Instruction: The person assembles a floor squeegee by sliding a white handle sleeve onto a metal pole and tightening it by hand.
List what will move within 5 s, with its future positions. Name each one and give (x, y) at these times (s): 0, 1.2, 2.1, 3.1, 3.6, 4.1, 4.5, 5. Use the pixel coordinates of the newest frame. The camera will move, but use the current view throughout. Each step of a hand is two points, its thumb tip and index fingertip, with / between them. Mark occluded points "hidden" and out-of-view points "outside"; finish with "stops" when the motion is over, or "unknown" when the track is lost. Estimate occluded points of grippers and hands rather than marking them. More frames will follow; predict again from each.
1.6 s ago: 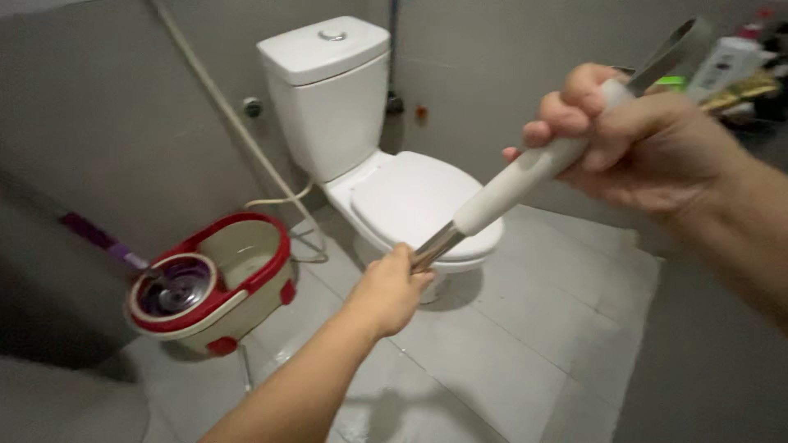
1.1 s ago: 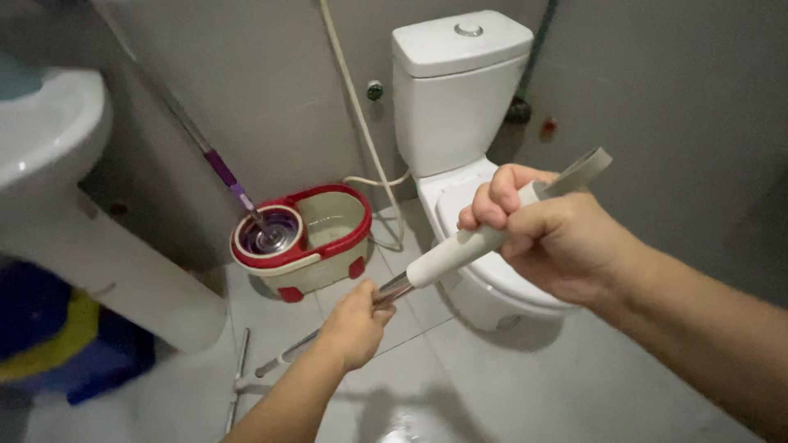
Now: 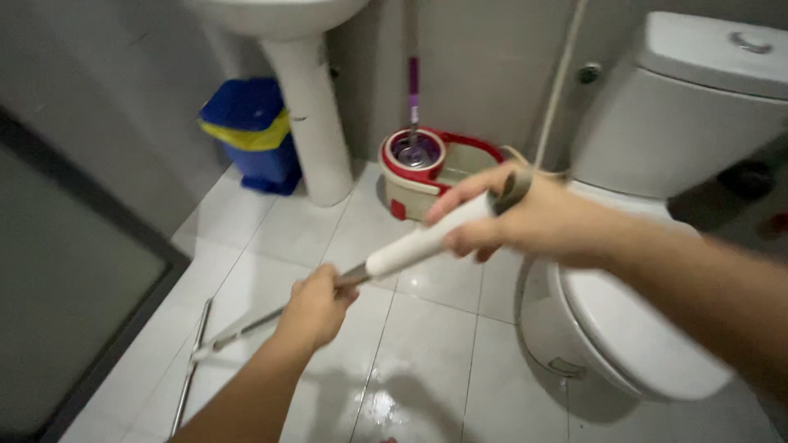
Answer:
metal floor squeegee with white grip: (352, 277) (651, 332) (516, 391) (644, 327) (773, 256) (741, 243) (579, 317) outside
left hand: (355, 293)/(339, 291) (637, 352)/(605, 343) (500, 421)/(457, 359) (610, 352)/(592, 351) (735, 282)/(708, 274) (694, 270)/(676, 263) (530, 334)/(522, 325) outside
right hand: (451, 245)/(433, 232) outside (743, 383)/(625, 362) outside/(757, 202) outside outside (770, 319)/(708, 305) outside

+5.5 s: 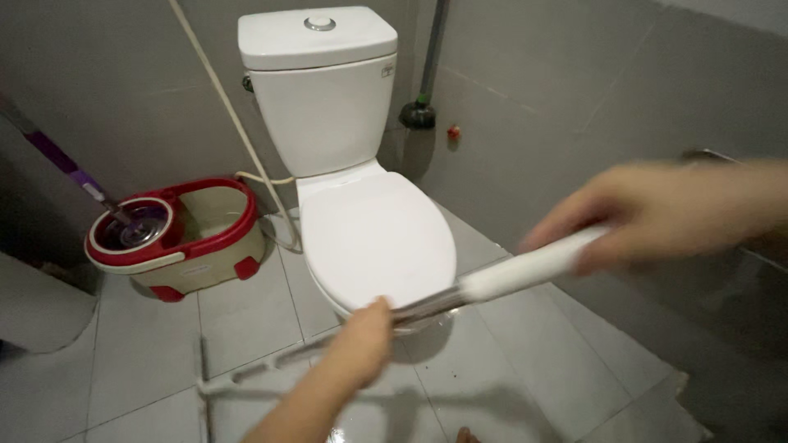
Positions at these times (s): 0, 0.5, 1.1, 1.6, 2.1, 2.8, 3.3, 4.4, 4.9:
metal floor squeegee with white grip: (419, 308) (491, 321) (408, 303) (464, 349) (521, 291) (524, 328) outside outside (698, 208)
left hand: (385, 312)/(384, 318) (446, 336)/(451, 319) (372, 316)/(376, 310) (431, 363)/(434, 353) (491, 317)/(486, 308) (476, 358)/(462, 345) outside outside (641, 270)/(629, 262)
right hand: (584, 270)/(548, 250) (682, 335)/(632, 311) (566, 289)/(534, 272) (639, 357)/(600, 336) (669, 208)/(655, 210) (672, 265)/(684, 288) outside outside outside

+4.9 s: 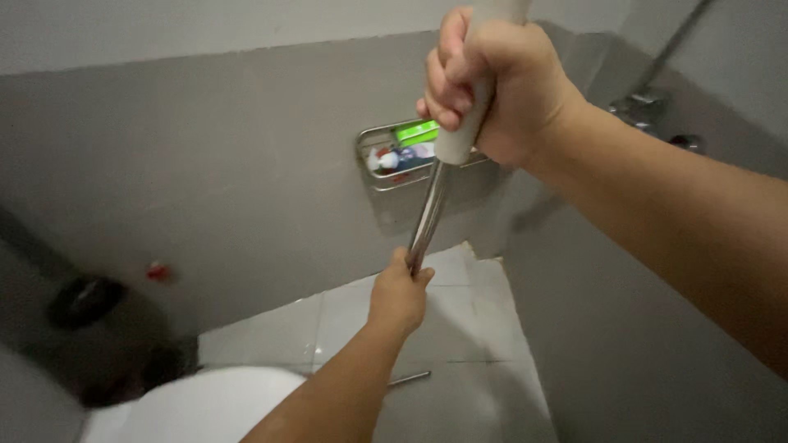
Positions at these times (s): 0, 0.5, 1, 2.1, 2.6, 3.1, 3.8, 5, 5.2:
metal floor squeegee with white grip: (427, 221) (634, 223) (710, 247) (316, 166) (379, 162) (554, 146) (401, 147) (389, 126) (461, 124)
left hand: (428, 270)/(415, 269) (584, 274)/(567, 282) (675, 289)/(651, 301) (350, 215)/(343, 227) (384, 204)/(376, 215) (562, 187)/(552, 193) (423, 183)/(421, 188) (414, 160)/(408, 174) (478, 157)/(468, 168)
right hand: (463, 70)/(469, 67) outside outside (261, 51)/(266, 56) (401, 62)/(411, 55) (561, 66)/(565, 60) (369, 74)/(374, 69) (363, 31)/(368, 25) (453, 43)/(451, 30)

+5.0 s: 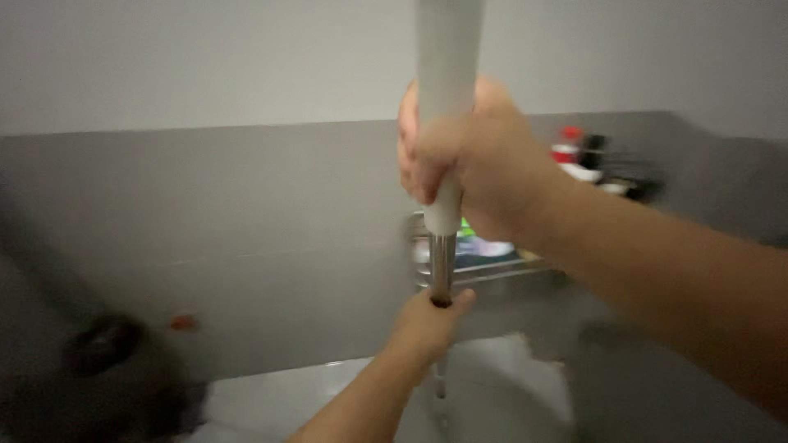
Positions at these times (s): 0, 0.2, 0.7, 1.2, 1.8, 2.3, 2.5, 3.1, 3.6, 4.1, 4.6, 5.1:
metal floor squeegee with white grip: (441, 267) (553, 274) (603, 266) (392, 248) (138, 246) (343, 218) (393, 228) (413, 267) (434, 254) outside hidden hidden
left hand: (469, 294)/(457, 305) (562, 298)/(544, 304) (615, 293)/(595, 299) (426, 279)/(417, 287) (213, 282)/(202, 287) (362, 264)/(338, 272) (404, 277)/(376, 286) (401, 312)/(389, 324) (430, 303)/(408, 314) outside outside outside
right hand: (421, 157)/(432, 148) (576, 185)/(579, 167) (612, 201)/(618, 195) (335, 156)/(343, 151) outside (357, 72)/(361, 47) (433, 70)/(439, 62) (460, 160)/(462, 143) (492, 108)/(509, 84) unknown

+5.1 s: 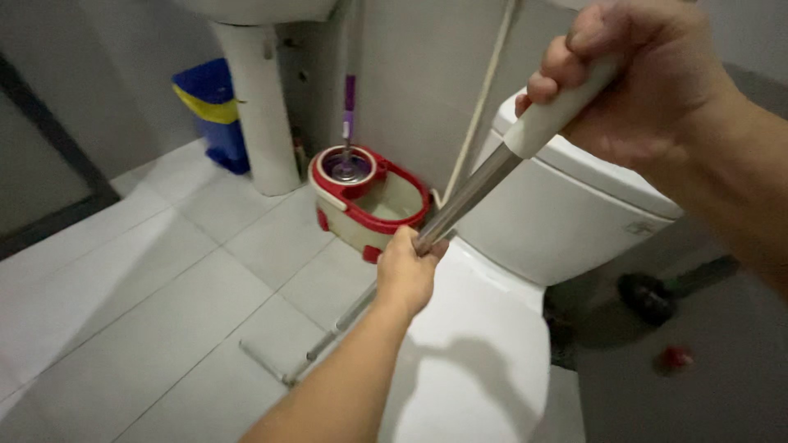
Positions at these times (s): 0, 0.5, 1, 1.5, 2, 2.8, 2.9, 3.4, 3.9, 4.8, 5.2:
metal floor squeegee with white grip: (462, 203) (412, 271) (438, 237) (518, 161) (363, 347) (495, 155) (475, 157) (200, 265) (338, 212) (95, 310) (7, 294)
left hand: (445, 246)/(422, 248) (390, 316)/(368, 327) (416, 276)/(401, 292) (493, 200)/(473, 213) (342, 379)/(324, 394) (479, 195)/(468, 200) (460, 200)/(445, 206) (205, 305)/(193, 310) (338, 252)/(336, 249) (118, 338)/(116, 333) (43, 323)/(44, 321)
right hand: (583, 46)/(599, 55) (505, 130)/(530, 137) (527, 108)/(542, 116) (646, 36)/(672, 37) (437, 262)/(443, 258) (589, 54)/(613, 51) (569, 48)/(595, 42) (242, 183)/(255, 169) (396, 130)/(404, 103) (109, 246)/(122, 257) outside/(15, 226)

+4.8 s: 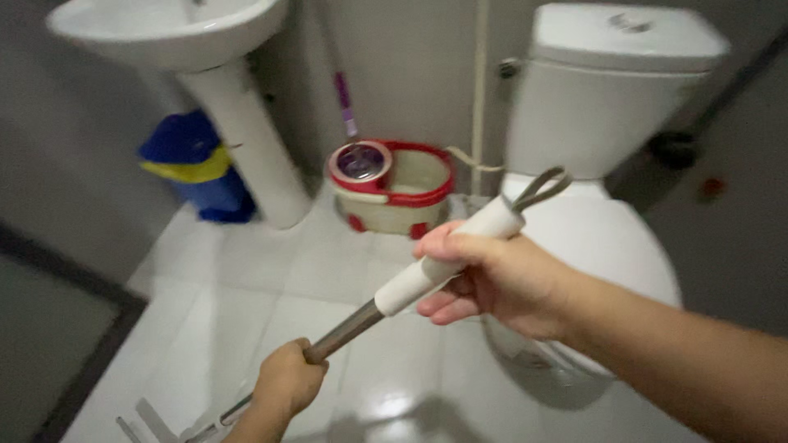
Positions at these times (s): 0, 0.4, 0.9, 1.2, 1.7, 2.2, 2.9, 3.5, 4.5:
metal floor squeegee with white grip: (345, 331) (236, 359) (403, 274) (359, 296) (180, 347) (308, 280) (264, 267) (201, 326) (575, 364)
left hand: (324, 362)/(314, 361) (236, 384)/(230, 383) (400, 298)/(382, 291) (357, 317)/(342, 307) (210, 352)/(203, 350) (334, 291)/(320, 284) (299, 283)/(295, 274) (226, 338)/(221, 331) (544, 371)/(536, 364)
right hand: (434, 244)/(425, 254) (280, 285)/(279, 279) (539, 185)/(528, 185) (468, 230)/(460, 227) (199, 313)/(212, 315) (340, 243)/(347, 239) (315, 227)/(305, 235) (221, 357)/(226, 331) outside/(781, 432)

